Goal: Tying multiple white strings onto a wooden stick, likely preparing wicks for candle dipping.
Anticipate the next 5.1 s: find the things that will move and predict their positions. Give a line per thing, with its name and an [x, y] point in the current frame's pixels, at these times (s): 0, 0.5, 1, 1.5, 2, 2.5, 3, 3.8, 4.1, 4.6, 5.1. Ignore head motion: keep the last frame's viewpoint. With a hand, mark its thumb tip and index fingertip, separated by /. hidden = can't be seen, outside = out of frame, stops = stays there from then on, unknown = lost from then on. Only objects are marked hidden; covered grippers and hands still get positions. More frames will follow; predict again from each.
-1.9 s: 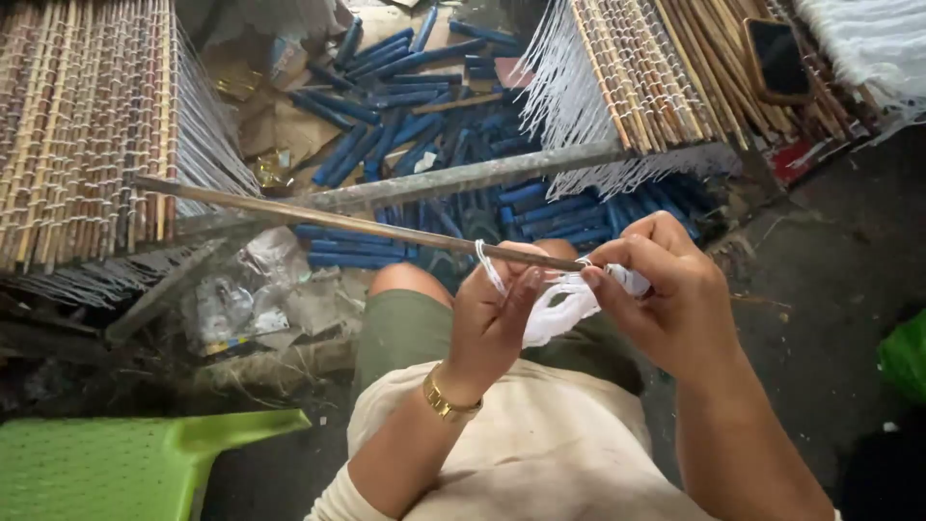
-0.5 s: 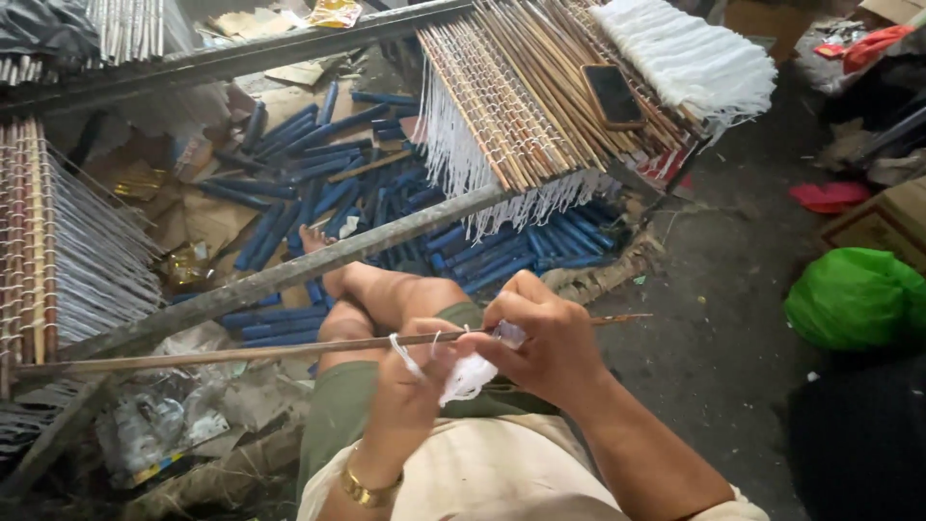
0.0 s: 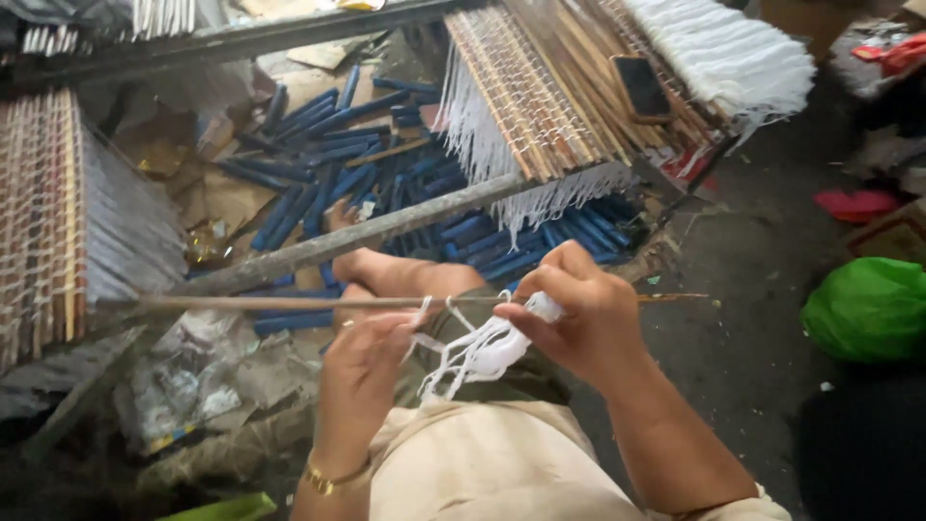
long wooden stick: [412, 302] [396, 312] [440, 302] [435, 302] [337, 313] [399, 287] [460, 268] [515, 131] [509, 156] [454, 257] [447, 274]
bundle of white strings: [499, 344] [513, 342] [523, 339] [496, 331] [460, 344] [466, 332] [528, 319] [618, 244] [591, 260] [518, 323] [518, 315]
left hand: [404, 329]/[418, 318] [415, 336]/[411, 332] [430, 339]/[422, 331] [417, 333]/[417, 337] [382, 326]/[424, 347] [241, 318]/[257, 314] [241, 316]/[257, 305] [286, 337]/[320, 350] [402, 305]/[414, 303] [345, 282]/[341, 252] [326, 289]/[335, 267]
right hand: [496, 313]/[522, 300] [497, 319]/[519, 299] [510, 306]/[529, 289] [491, 307]/[517, 288] [489, 310]/[457, 289] [505, 303]/[499, 290] [543, 274]/[550, 256] [606, 153]/[617, 163] [599, 179]/[607, 186] [533, 258]/[546, 254] [549, 279]/[547, 263]

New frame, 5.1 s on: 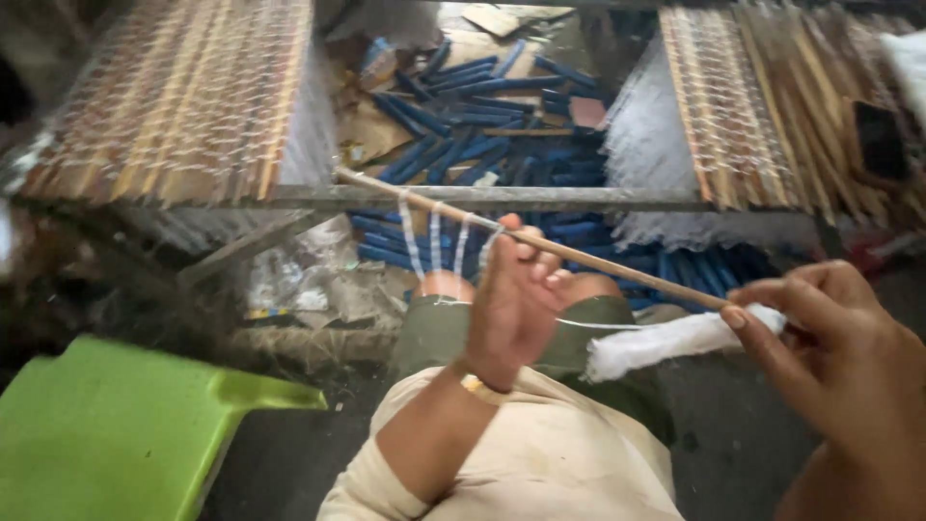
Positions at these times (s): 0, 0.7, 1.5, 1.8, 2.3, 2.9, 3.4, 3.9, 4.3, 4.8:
long wooden stick: [615, 269] [560, 254] [531, 248] [536, 240] [525, 263] [518, 245] [503, 237] [518, 241] [512, 246] [499, 255]
bundle of white strings: [680, 337] [683, 331] [639, 337] [642, 333] [658, 344] [643, 347] [655, 337] [642, 343] stops
left hand: [500, 240]/[513, 223] [666, 332]/[671, 319] [594, 291]/[596, 324] [593, 294]/[599, 313] [621, 308]/[648, 305] [602, 289]/[629, 293] [636, 337]/[644, 328] [597, 299]/[609, 302] [599, 292]/[629, 299] [600, 305]/[613, 290]
right hand: [736, 314]/[737, 297] [731, 303]/[709, 302] [671, 310]/[682, 309] [687, 305]/[689, 316] [715, 312]/[703, 322] [666, 312]/[663, 296] [661, 317]/[671, 303] [669, 313]/[681, 296] [665, 320]/[669, 308] [683, 317]/[680, 322]

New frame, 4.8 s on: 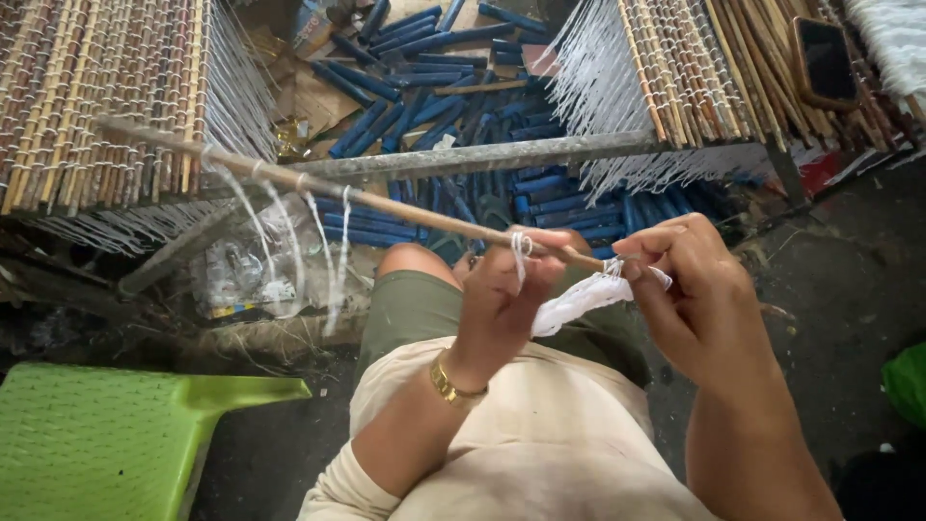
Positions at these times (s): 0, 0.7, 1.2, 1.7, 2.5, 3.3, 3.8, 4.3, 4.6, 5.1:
long wooden stick: [441, 221] [444, 223] [462, 247] [430, 226] [413, 190] [475, 211] [462, 203] [480, 176] [527, 163] [549, 116]
bundle of white strings: [596, 292] [603, 308] [627, 326] [597, 289] [632, 271] [611, 280] [587, 288] [580, 270] [620, 257] [658, 232]
left hand: [550, 262]/[564, 244] [557, 266]/[576, 268] [560, 291]/[578, 283] [538, 247]/[552, 240] [596, 279]/[612, 274] [524, 251]/[508, 250] [484, 237]/[522, 258] [366, 193]/[381, 177] [415, 201]/[437, 230] [482, 271]/[501, 275]
right hand: [635, 264]/[633, 269] [655, 258]/[658, 282] [862, 55]/[816, 96] [636, 300]/[638, 255] [604, 270]/[624, 255] [638, 247]/[657, 249] [630, 247]/[644, 252] [636, 227]/[645, 222] [671, 203]/[685, 200] [708, 172]/[714, 166]

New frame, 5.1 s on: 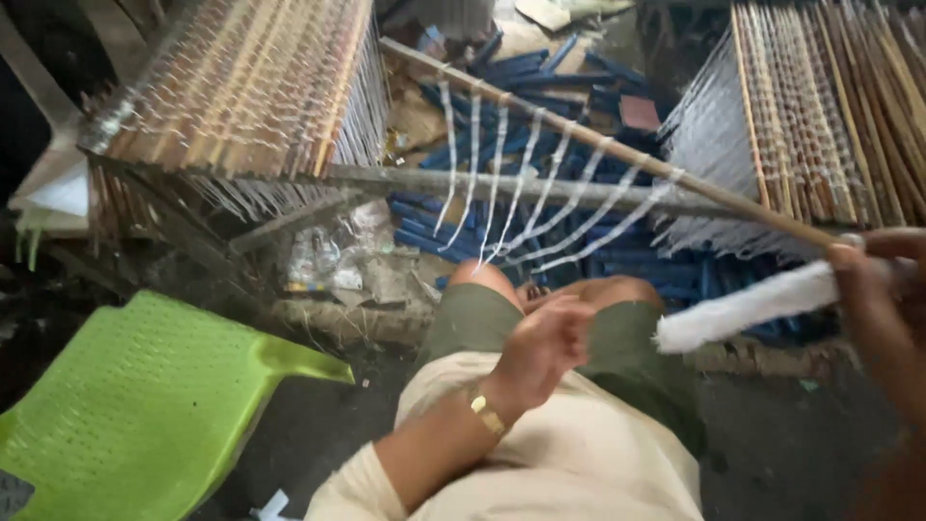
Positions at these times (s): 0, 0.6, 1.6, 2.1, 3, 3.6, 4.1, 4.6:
long wooden stick: [666, 171] [496, 213] [493, 212] [500, 196] [507, 226] [513, 214] [491, 194] [517, 198]
bundle of white strings: [760, 302] [676, 326] [692, 328] [670, 329] [698, 326] [681, 334] [679, 330] [665, 309]
left hand: [564, 302]/[582, 310] [671, 314]/[673, 306] [661, 317]/[667, 315] [637, 288]/[651, 292] [670, 323]/[682, 320] [587, 262]/[603, 263] [596, 261]/[602, 307] [527, 231]/[544, 229]
right hand: [828, 253]/[836, 250] [734, 315]/[726, 307] [699, 304]/[725, 311] [736, 302]/[724, 311] [701, 319]/[712, 315] [753, 317]/[733, 302] [719, 305]/[711, 301] [718, 288]/[720, 282]

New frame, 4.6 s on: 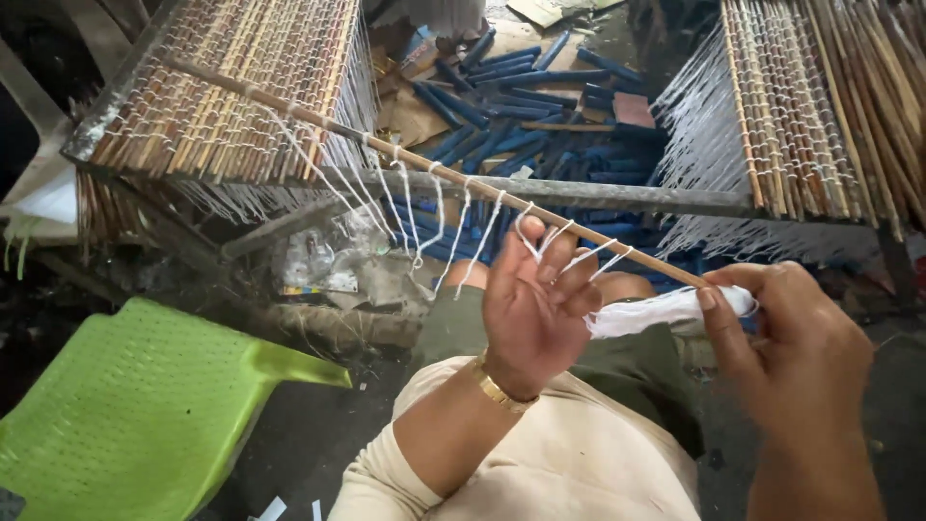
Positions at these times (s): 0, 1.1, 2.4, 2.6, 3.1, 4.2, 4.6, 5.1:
long wooden stick: [506, 200] [590, 194] [500, 192] [496, 186] [479, 192] [269, 217] [315, 210] [422, 214]
bundle of white strings: [658, 310] [708, 317] [666, 325] [662, 332] [677, 327] [691, 392] [695, 408] [692, 386]
left hand: [517, 234]/[533, 232] [650, 277]/[663, 232] [630, 281]/[638, 285] [633, 285]/[667, 295] [659, 306]/[675, 301] [439, 231]/[460, 222] [520, 262]/[536, 252] [609, 290]/[627, 290]
right hand: [711, 288]/[713, 281] [763, 278]/[765, 268] [722, 302]/[714, 292] [713, 303]/[712, 290] [698, 302]/[704, 309] unknown

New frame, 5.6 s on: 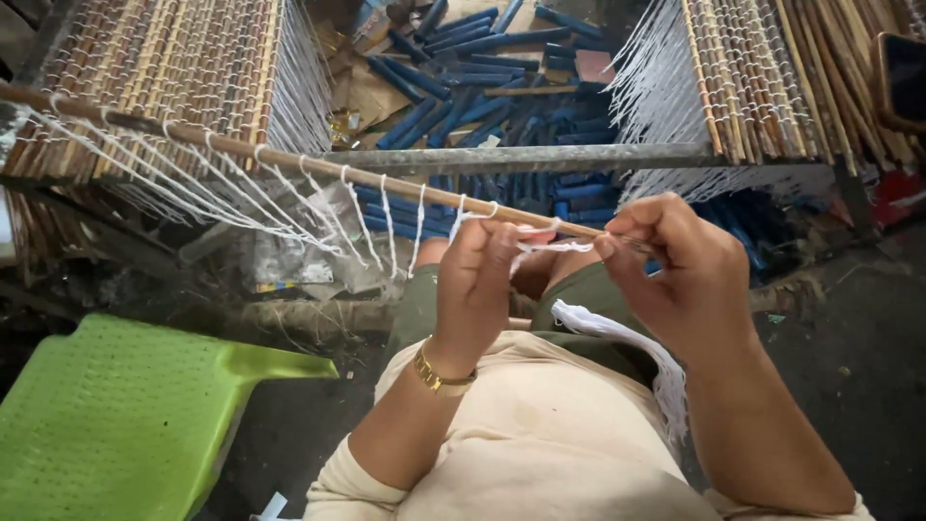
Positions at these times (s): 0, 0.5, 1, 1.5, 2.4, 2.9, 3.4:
long wooden stick: [362, 177] [361, 173] [366, 153] [367, 179] [366, 159] [368, 150] [370, 150]
left hand: [514, 233]/[536, 238] [580, 264]/[589, 259] [583, 264]/[592, 260] [534, 237]/[552, 235] [585, 246]/[604, 255] [597, 266]/[599, 261] [593, 264]/[608, 269]
right hand: [604, 242]/[620, 236] [610, 242]/[617, 235] [599, 259]/[618, 230] [624, 248]/[618, 230] [623, 249]/[617, 220] [637, 246]/[624, 215] [615, 263]/[624, 218]

